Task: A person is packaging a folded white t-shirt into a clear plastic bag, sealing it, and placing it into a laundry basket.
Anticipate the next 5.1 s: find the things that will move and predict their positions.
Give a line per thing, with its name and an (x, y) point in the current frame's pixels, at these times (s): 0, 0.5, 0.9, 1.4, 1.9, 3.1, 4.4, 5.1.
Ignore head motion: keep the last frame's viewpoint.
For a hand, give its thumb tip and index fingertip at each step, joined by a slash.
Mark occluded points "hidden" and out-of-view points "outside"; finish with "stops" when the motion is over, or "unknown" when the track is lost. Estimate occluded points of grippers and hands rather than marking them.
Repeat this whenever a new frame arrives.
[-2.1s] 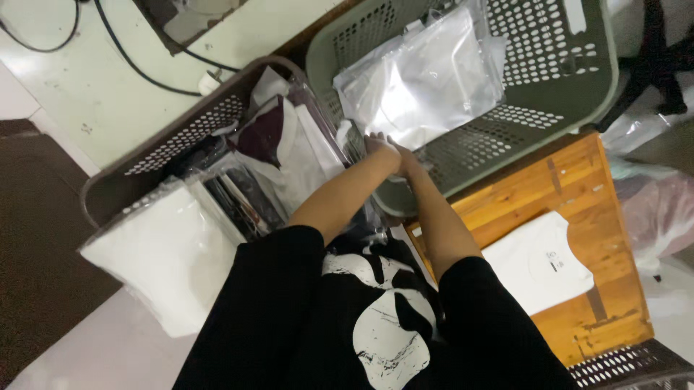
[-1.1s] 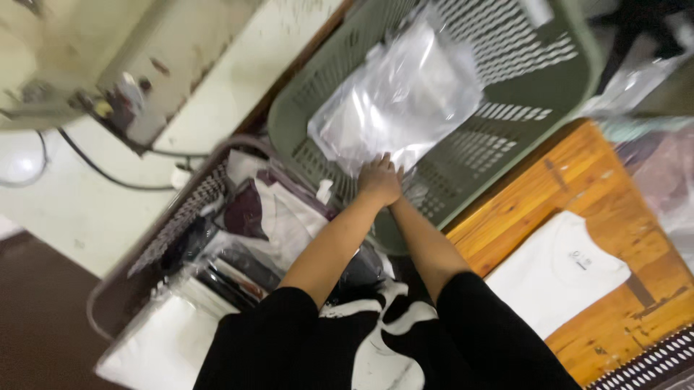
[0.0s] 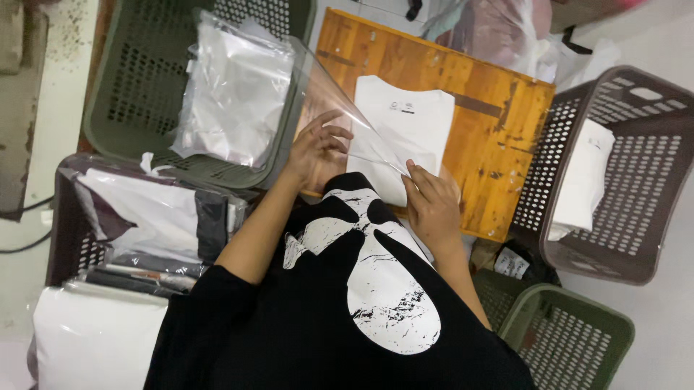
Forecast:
clear plastic bag: (352, 125) (393, 147) (390, 172) (393, 147) (394, 147) (399, 145) (468, 108) (356, 118)
left hand: (319, 130)/(337, 114) (366, 144)/(364, 124) (351, 161)/(352, 143) (355, 134)/(346, 110) (346, 155)/(340, 145) (349, 155)/(342, 146) (384, 154)/(402, 146) (334, 140)/(356, 129)
right hand: (404, 193)/(397, 179) (448, 196)/(448, 174) (425, 180)/(416, 191) (446, 180)/(456, 159) (435, 179)/(442, 168) (441, 175)/(442, 171) (440, 151)/(438, 150) (371, 186)/(368, 182)

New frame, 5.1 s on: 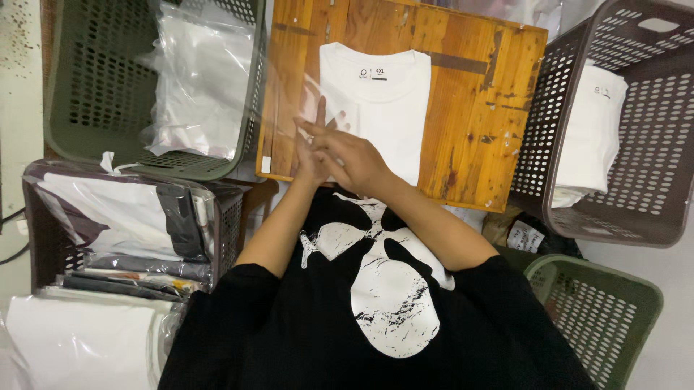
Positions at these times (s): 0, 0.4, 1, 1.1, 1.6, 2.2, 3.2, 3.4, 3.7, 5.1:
folded white t-shirt: (374, 114) (374, 114) (375, 114) (375, 113) (378, 116) (464, 140) (469, 135) (473, 131) (488, 124) (469, 177)
clear plastic bag: (304, 81) (340, 72) (330, 72) (332, 72) (348, 74) (347, 85) (363, 95) (363, 95) (363, 95) (367, 84)
left hand: (294, 114)/(322, 100) (306, 121)/(294, 105) (316, 133)/(308, 134) (316, 135)/(308, 136) (319, 139)/(308, 136) (309, 152)/(283, 142) (468, 146)/(447, 132) (474, 137)/(457, 128) (464, 133)/(474, 137) (365, 143)/(359, 127)
right hand: (318, 153)/(314, 149) (420, 57)/(421, 60) (412, 115)/(431, 110) (405, 115)/(424, 112) (415, 132)/(419, 128) (499, 152)/(509, 142) (489, 150)/(479, 118) (484, 147)/(470, 125) (479, 147)/(486, 116) (472, 201)/(475, 181)

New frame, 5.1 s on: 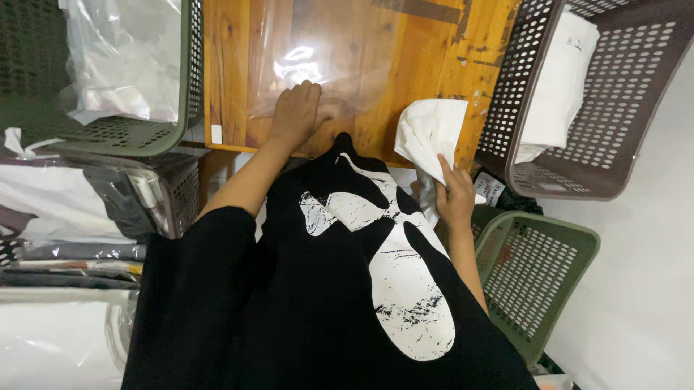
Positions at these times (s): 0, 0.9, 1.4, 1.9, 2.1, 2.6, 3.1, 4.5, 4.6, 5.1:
folded white t-shirt: (433, 152) (393, 146) (396, 141) (394, 136) (396, 131) (412, 120) (402, 117) (407, 101) stops
clear plastic bag: (320, 49) (337, 48) (323, 51) (331, 55) (334, 50) (344, 37) (351, 31) (370, 8) (370, 8) (356, 9)
left hand: (325, 112)/(316, 94) (350, 115)/(352, 105) (359, 108)/(370, 90) (371, 112)/(382, 94) (373, 114)/(385, 98) (369, 116)/(387, 91) (396, 113)/(403, 100) (371, 95)/(379, 67) (371, 91)/(371, 64) (341, 96)/(324, 62)
right hand: (436, 176)/(439, 157) (410, 163)/(399, 146) (413, 165)/(402, 146) (410, 160)/(399, 142) (410, 157)/(402, 136) (420, 147)/(420, 122) (402, 141)/(403, 116) (409, 127)/(411, 101) (408, 128)/(407, 102) (416, 129)/(415, 106)

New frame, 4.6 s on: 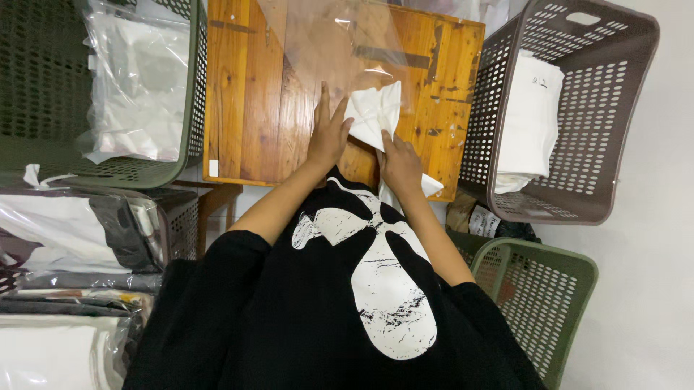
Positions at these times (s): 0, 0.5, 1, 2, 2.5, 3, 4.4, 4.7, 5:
folded white t-shirt: (381, 130) (384, 133) (375, 137) (363, 130) (359, 121) stops
clear plastic bag: (336, 49) (328, 51) (320, 63) (325, 63) (330, 63) (322, 60) (330, 55) stops
left hand: (349, 120)/(347, 98) (324, 127)/(306, 98) (326, 146)/(332, 115) (352, 142)/(360, 126) (358, 148)/(368, 134) (343, 147)/(349, 131) (332, 155)/(341, 129) (335, 154)/(339, 128) (344, 148)/(343, 126)
right hand: (384, 151)/(382, 129) (392, 153)/(390, 133) (394, 158)/(382, 138) (367, 149)/(368, 128) (366, 138)/(366, 120) (399, 124)/(406, 106) (354, 105)/(372, 70) (357, 104)/(369, 73) (356, 113)/(375, 76)

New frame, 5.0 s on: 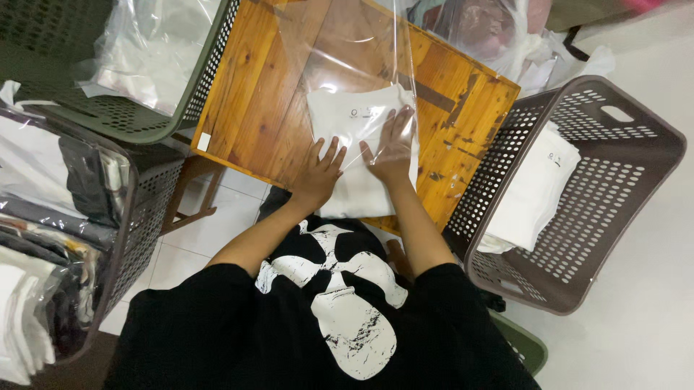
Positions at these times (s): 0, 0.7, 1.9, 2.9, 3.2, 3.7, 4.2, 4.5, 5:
folded white t-shirt: (359, 151) (360, 151) (341, 147) (349, 116) (351, 118) (350, 113) (353, 110) (354, 109) (352, 117)
clear plastic bag: (351, 74) (350, 86) (351, 110) (353, 106) (353, 109) (352, 106) (355, 103) (357, 100) (359, 95)
left hand: (339, 170)/(345, 148) (326, 170)/(312, 139) (277, 170)/(287, 149) (289, 144)/(288, 120) (290, 144)/(293, 121) (288, 143)/(309, 123) (286, 152)/(306, 123) (287, 126)/(290, 120) (288, 133)/(290, 129)
right hand: (362, 141)/(392, 111) (370, 170)/(377, 157) (371, 195)/(377, 185) (311, 197)/(308, 176) (303, 190)/(300, 173) (306, 166)/(309, 146) (307, 165)/(315, 145) (384, 169)/(385, 167) (393, 163)/(393, 162)

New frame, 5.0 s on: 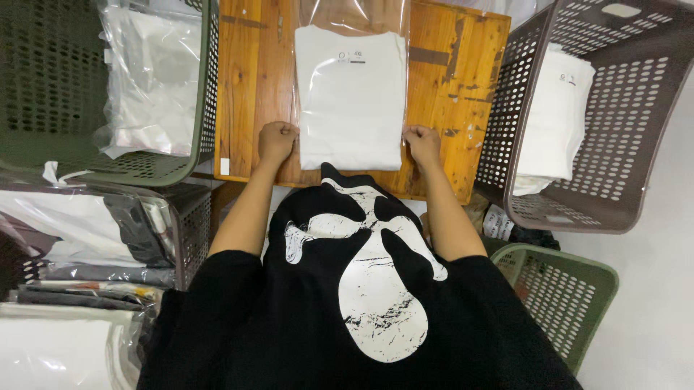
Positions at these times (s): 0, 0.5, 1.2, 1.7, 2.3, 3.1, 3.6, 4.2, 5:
folded white t-shirt: (350, 101) (351, 122) (357, 88) (356, 114) (362, 101) (364, 80) (362, 102) (366, 100) (347, 126)
clear plastic bag: (351, 78) (352, 106) (357, 84) (357, 112) (362, 101) (364, 87) (362, 106) (366, 106) (348, 129)
left hand: (296, 135)/(296, 132) (290, 164)/(290, 159) (298, 143)/(298, 138) (306, 187)/(300, 146) (316, 151)/(306, 136) (307, 133)/(304, 114) (322, 173)/(328, 156) (354, 171)/(351, 172) (331, 153)/(314, 114)
right hand: (403, 132)/(403, 132) (401, 171)/(401, 169) (409, 145)/(408, 144) (385, 198)/(399, 155) (394, 159)/(401, 154) (412, 145)/(417, 127) (397, 183)/(417, 165) (341, 189)/(344, 180) (328, 171)/(334, 143)

